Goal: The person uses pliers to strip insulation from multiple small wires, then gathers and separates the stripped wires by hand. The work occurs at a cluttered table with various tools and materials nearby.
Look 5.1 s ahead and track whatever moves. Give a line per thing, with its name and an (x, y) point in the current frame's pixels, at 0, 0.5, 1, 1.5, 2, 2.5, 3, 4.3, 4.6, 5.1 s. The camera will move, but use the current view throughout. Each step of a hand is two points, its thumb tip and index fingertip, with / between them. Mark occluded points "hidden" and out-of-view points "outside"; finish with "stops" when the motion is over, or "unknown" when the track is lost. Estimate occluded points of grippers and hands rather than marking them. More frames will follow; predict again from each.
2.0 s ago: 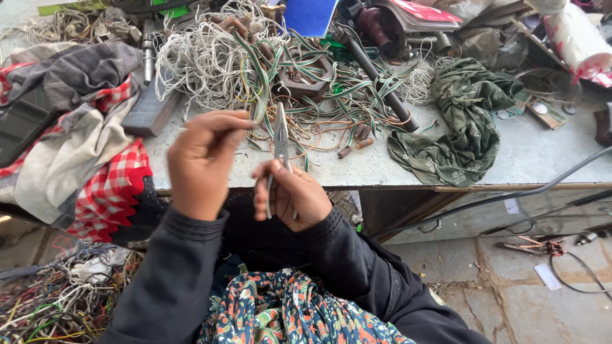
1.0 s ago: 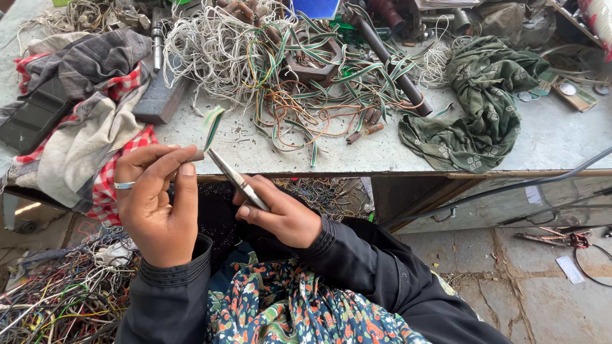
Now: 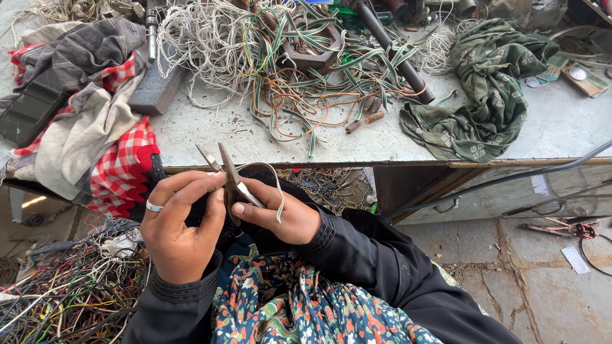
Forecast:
metal long-nose pliers: (235, 188) (243, 180) (265, 165) (290, 145) (313, 120) (312, 132) (313, 144) (291, 143) (262, 148) (258, 168)
short green-white striped wire with brown sleeve: (260, 165) (265, 151) (287, 142) (311, 141) hidden hidden hidden hidden hidden hidden
green-white striped wire with brown end sleeves: hidden hidden hidden hidden hidden hidden hidden outside (266, 58) (251, 109)
left hand: (221, 189)/(216, 175) (227, 185)/(225, 175) (257, 184)/(246, 168) (276, 149)/(273, 138) (237, 31)/(233, 22) (364, 75)/(371, 66) (367, 62)/(371, 40) outside (234, 60)/(228, 38) (240, 154)/(241, 139)
right hand: (236, 209)/(224, 186) (243, 204)/(233, 171) (263, 190)/(256, 156) (283, 169)/(283, 179) (308, 134)/(278, 115) (319, 148)/(279, 168) (326, 163)/(288, 194) (298, 159)/(258, 179) (264, 168)/(236, 165) (253, 183)/(243, 163)

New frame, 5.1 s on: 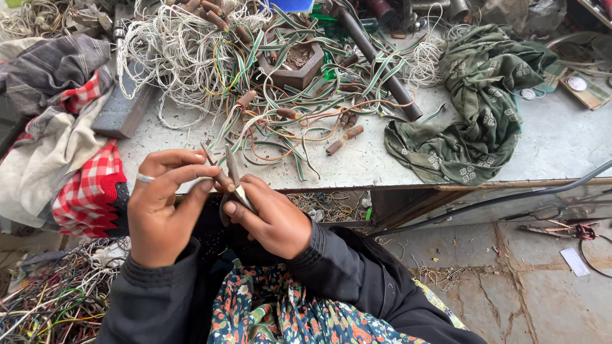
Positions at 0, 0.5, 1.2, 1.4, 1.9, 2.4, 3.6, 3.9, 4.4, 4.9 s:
metal long-nose pliers: (237, 191) (234, 197) (231, 191) (240, 193) (232, 182) (220, 209) (224, 210) (222, 208) (226, 204) (234, 201)
green-white striped wire with brown end sleeves: (224, 134) (233, 138) (233, 135) (236, 135) (229, 123) (210, 135) (224, 135) (245, 146) (247, 145) (246, 139)
left hand: (214, 182)/(213, 167) (220, 200)/(213, 187) (220, 201)/(208, 187) (228, 202)/(214, 188) (198, 183)/(197, 176) (169, 184)/(169, 168) (187, 199)/(189, 190) (203, 209)/(210, 202) (215, 211)/(205, 200) (213, 212)/(208, 201)
right hand: (231, 209)/(222, 185) (228, 216)/(228, 200) (225, 211)/(219, 186) (226, 215)/(226, 203) (234, 199)/(222, 222) (220, 229)/(204, 201) (219, 231)/(212, 200) (220, 231)/(214, 203) (221, 226)/(217, 195) (218, 227)/(219, 215)

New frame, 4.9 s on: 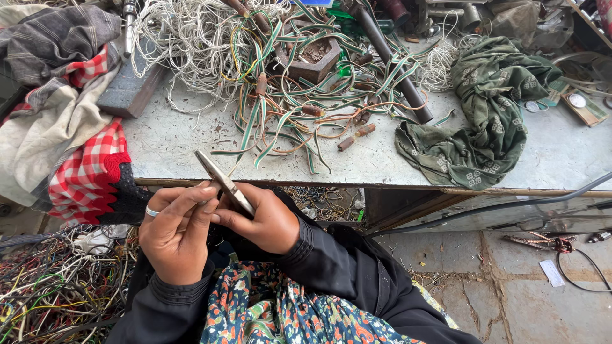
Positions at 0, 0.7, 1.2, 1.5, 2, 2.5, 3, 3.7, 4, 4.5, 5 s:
metal long-nose pliers: (232, 191) (235, 174) (235, 171) (237, 173) (226, 185) (228, 185) (221, 196) (219, 209) stops
green-white striped wire with brown end sleeves: (249, 129) (241, 118) (241, 118) (232, 114) (185, 110) (203, 163) (188, 182) (214, 175) (222, 178) (222, 170) (226, 170)
left hand: (212, 201)/(208, 190) (182, 135)/(177, 128) (237, 106)/(230, 96) (223, 116)/(221, 105) (179, 110)/(167, 81) (204, 171)/(203, 152) (185, 175)/(170, 161) (200, 204)/(186, 193) (210, 218)/(198, 206) (203, 217)/(193, 205) (208, 222)/(195, 208)
right hand: (215, 217)/(216, 204) (231, 191)/(204, 184) (234, 190)/(207, 182) (234, 188)/(203, 178) (229, 207)/(192, 197) (231, 207)/(203, 188) (220, 217)/(202, 190) (216, 231)/(213, 213) (217, 230)/(207, 199) (218, 230)/(213, 196) (211, 230)/(217, 213)

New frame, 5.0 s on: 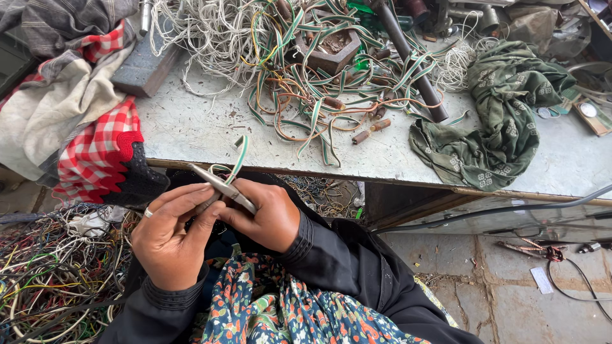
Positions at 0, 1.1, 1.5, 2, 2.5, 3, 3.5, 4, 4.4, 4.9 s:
metal long-nose pliers: (229, 191) (234, 180) (271, 152) (280, 152) (219, 197) (207, 207) (214, 211) (218, 216) (213, 216) (217, 209)
green-white striped wire with brown end sleeves: (239, 155) (203, 123) (191, 129) (131, 136) (152, 152) (196, 157) (210, 166) (221, 174) (212, 178) (219, 168)
left hand: (217, 204)/(206, 189) (189, 159)/(182, 150) (180, 159)/(176, 150) (133, 178)/(124, 173) (151, 206)/(131, 202) (172, 221)/(158, 222) (186, 230)/(177, 229) (197, 234)/(190, 232) (190, 234)/(183, 232) (204, 235)/(187, 221)
right hand: (218, 214)/(224, 198) (234, 201)/(220, 170) (260, 172)/(252, 141) (272, 174)/(265, 145) (212, 214)/(206, 198) (203, 228)/(193, 198) (211, 236)/(200, 205) (217, 240)/(204, 211) (211, 244)/(198, 215) (208, 233)/(190, 190)

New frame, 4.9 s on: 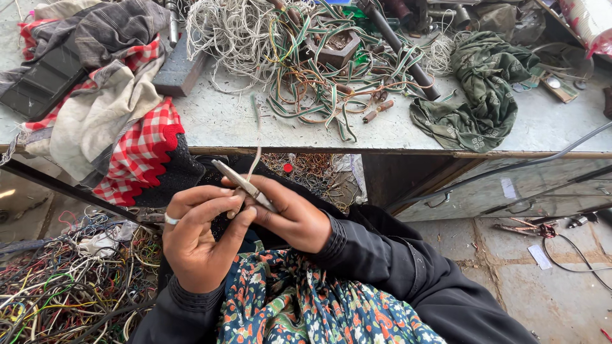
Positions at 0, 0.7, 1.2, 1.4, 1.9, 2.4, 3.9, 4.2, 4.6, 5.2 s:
metal long-nose pliers: (254, 192) (376, 95) (405, 78) (406, 83) (308, 162) (262, 202) (246, 175) (252, 184) (264, 198) (314, 182)
bunch of green-white striped wires: (388, 69) (388, 69) (388, 69) (388, 69) (388, 69) (388, 69) (388, 69) (388, 69) (388, 69) (370, 81)
left hand: (247, 212)/(235, 199) (272, 84)/(267, 72) (332, 87)/(346, 68) (326, 111)/(333, 99) (362, 87)/(369, 76) (345, 55)/(348, 23) (361, 73)/(372, 47) (377, 99)/(383, 80) (365, 66)/(365, 52) (399, 79)/(389, 62)
right hand: (248, 212)/(230, 177) (335, 115)/(311, 115) (355, 103)/(321, 80) (357, 105)/(315, 98) (299, 195)/(260, 180) (275, 234)/(246, 227) (281, 235)/(249, 212) (275, 235)/(246, 212) (273, 227)/(241, 206) (306, 207)/(276, 201)

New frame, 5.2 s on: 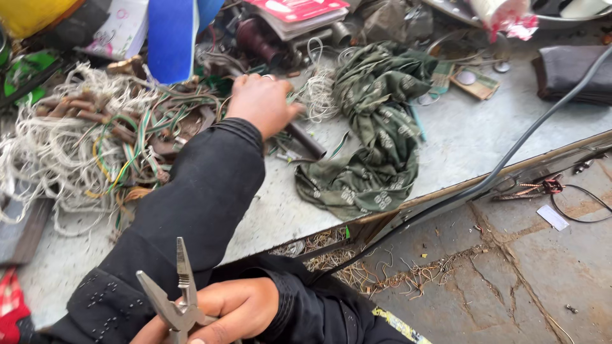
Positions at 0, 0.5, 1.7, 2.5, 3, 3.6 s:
metal long-nose pliers: (184, 319) (167, 334) (251, 61) (204, 119) stops
bunch of green-white striped wires: (273, 119) (210, 36) (127, 120) (122, 120) (64, 102) (70, 115)
left hand: (302, 106)/(286, 88) (200, 32)/(199, 36) (92, 160)/(94, 141) (141, 136)/(140, 118) (59, 105)/(37, 73) (105, 103)/(99, 83)
right hand: (195, 340)/(164, 340) (193, 340)/(166, 331) (283, 80)/(290, 56) (179, 132)/(155, 93) (169, 99)/(153, 71) (117, 155)/(86, 84)

